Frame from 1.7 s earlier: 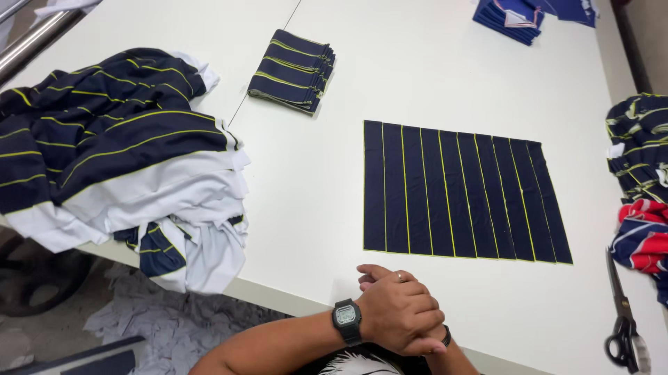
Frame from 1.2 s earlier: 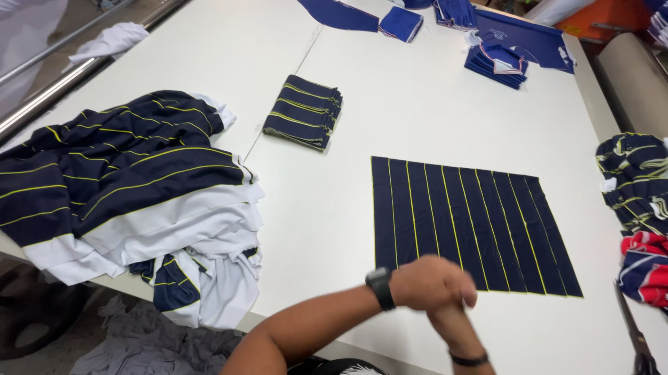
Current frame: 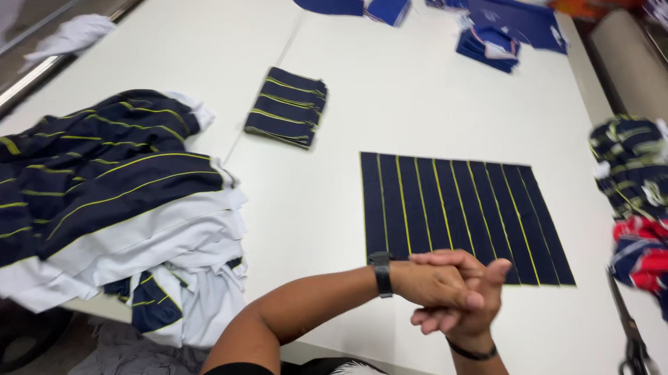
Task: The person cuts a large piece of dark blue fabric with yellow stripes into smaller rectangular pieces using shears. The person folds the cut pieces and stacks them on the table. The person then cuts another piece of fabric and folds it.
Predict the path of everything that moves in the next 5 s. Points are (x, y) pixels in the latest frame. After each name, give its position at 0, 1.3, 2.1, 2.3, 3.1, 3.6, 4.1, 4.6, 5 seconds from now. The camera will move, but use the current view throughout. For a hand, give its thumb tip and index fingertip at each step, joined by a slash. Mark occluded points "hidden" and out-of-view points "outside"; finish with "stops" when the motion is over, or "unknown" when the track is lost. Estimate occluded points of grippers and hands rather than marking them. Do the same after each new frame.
left hand: (482, 298)/(447, 329) (359, 214)/(347, 188) (357, 203)/(338, 179) (354, 203)/(337, 181) (348, 200)/(337, 181) (343, 203)/(328, 185) (355, 214)/(331, 196) (351, 225)/(332, 213) (350, 228)/(332, 216)
right hand: (513, 264)/(432, 259) (505, 297)/(555, 301) (495, 294)/(535, 297) (495, 294)/(534, 294) (505, 312)/(519, 279) (498, 299)/(500, 262) (488, 282)/(492, 250) (467, 277)/(493, 254) (472, 269)/(498, 249)

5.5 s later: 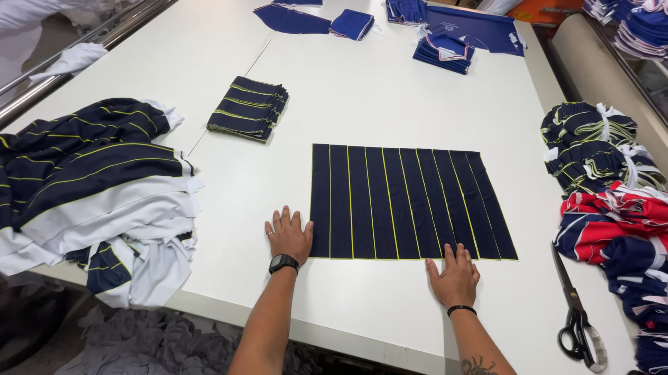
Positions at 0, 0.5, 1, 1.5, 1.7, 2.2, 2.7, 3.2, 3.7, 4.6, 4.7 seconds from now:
left hand: (310, 225)/(296, 213) (314, 227)/(300, 214) (347, 259)/(336, 231) (345, 266)/(336, 240) (347, 264)/(335, 239) (347, 270)/(337, 247) (346, 277)/(339, 251) (331, 182)/(331, 180) (327, 167)/(325, 166) (342, 173)/(340, 170) (342, 174)/(340, 172)
right hand: (428, 262)/(448, 247) (426, 261)/(449, 244) (401, 279)/(422, 254) (403, 282)/(427, 257) (404, 282)/(427, 258) (406, 293)/(429, 269) (418, 297)/(439, 280) (344, 278)/(345, 267) (342, 260)/(338, 256) (353, 269)/(355, 256) (353, 269)/(355, 256)

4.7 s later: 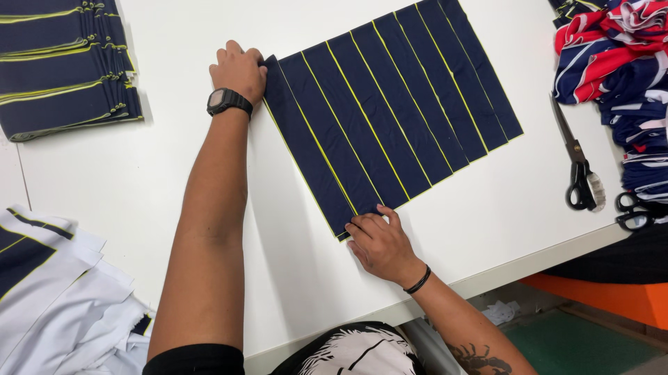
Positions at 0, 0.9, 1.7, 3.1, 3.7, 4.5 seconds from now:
navy fabric strips with yellow edges: (388, 112) (393, 124) (403, 105) (412, 108) (422, 102) (427, 88)
left hand: (263, 69)/(257, 63) (273, 58)/(261, 54) (277, 64)/(273, 60) (323, 51)/(313, 44) (327, 40)/(316, 31) (340, 31)/(333, 25)
right hand: (350, 243)/(347, 228) (367, 232)/(361, 232) (365, 216)/(357, 212) (403, 203)/(395, 196) (416, 194)/(407, 190) (418, 193)/(412, 171)

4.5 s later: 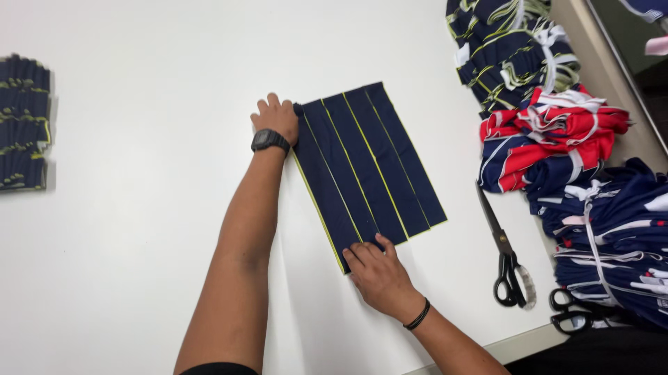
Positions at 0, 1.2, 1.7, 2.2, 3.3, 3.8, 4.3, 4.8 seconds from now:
navy fabric strips with yellow edges: (365, 172) (358, 174) (365, 171) (374, 170) (380, 159) (378, 154) (377, 154) (383, 160)
left hand: (291, 116)/(287, 110) (295, 115)/(286, 105) (288, 127)/(285, 116) (324, 102)/(315, 93) (333, 88)/(326, 81) (340, 94)/(325, 78) (342, 88)/(331, 80) (353, 95)/(344, 79)
right hand: (355, 276)/(347, 254) (372, 263)/(362, 258) (365, 259)/(358, 253) (402, 254)/(393, 246) (420, 239)/(412, 233) (407, 247)/(406, 220) (415, 230)/(408, 223) (417, 239)/(419, 216)

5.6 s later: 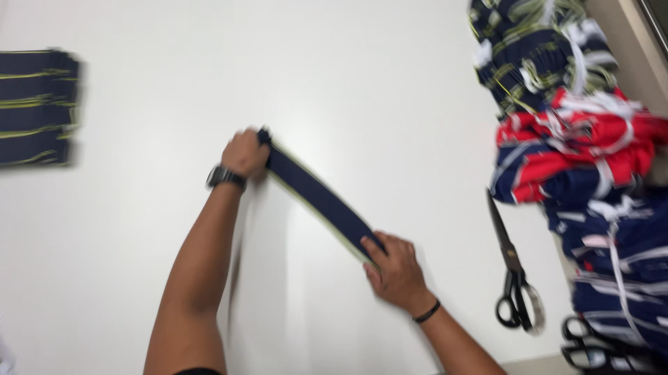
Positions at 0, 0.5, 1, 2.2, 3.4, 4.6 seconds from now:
navy fabric strips with yellow edges: (318, 198) (156, 328) (176, 372) outside outside outside
left hand: (264, 146)/(255, 140) (171, 231)/(164, 221) (177, 249)/(156, 226) (327, 305)/(321, 259) (273, 308)/(273, 259) (79, 235)/(84, 205)
right hand: (367, 263)/(365, 237) (317, 296)/(302, 272) (314, 301)/(320, 257) (344, 308)/(345, 254) (346, 296)/(345, 250) (148, 242)/(124, 225)

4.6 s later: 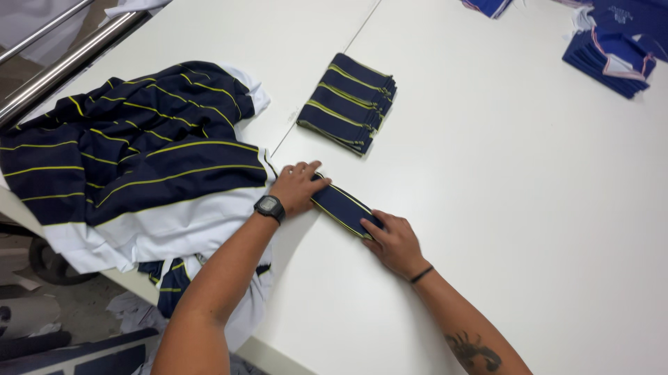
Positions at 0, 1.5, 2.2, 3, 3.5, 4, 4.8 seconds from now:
navy fabric strips with yellow edges: (342, 207) (314, 175) stops
navy yellow-striped fabric sheet with white border: (167, 187) (167, 187) (147, 223) (284, 322) outside outside (584, 271)
left hand: (310, 199)/(329, 181) (350, 180)/(343, 170) (320, 283)/(326, 280) (97, 287)/(94, 269) (335, 308)/(355, 289) (463, 305)/(495, 298) (419, 324)/(418, 289)
right hand: (365, 242)/(363, 220) (417, 297)/(435, 275) (391, 317)/(428, 280) outside outside outside (533, 359)/(563, 339)

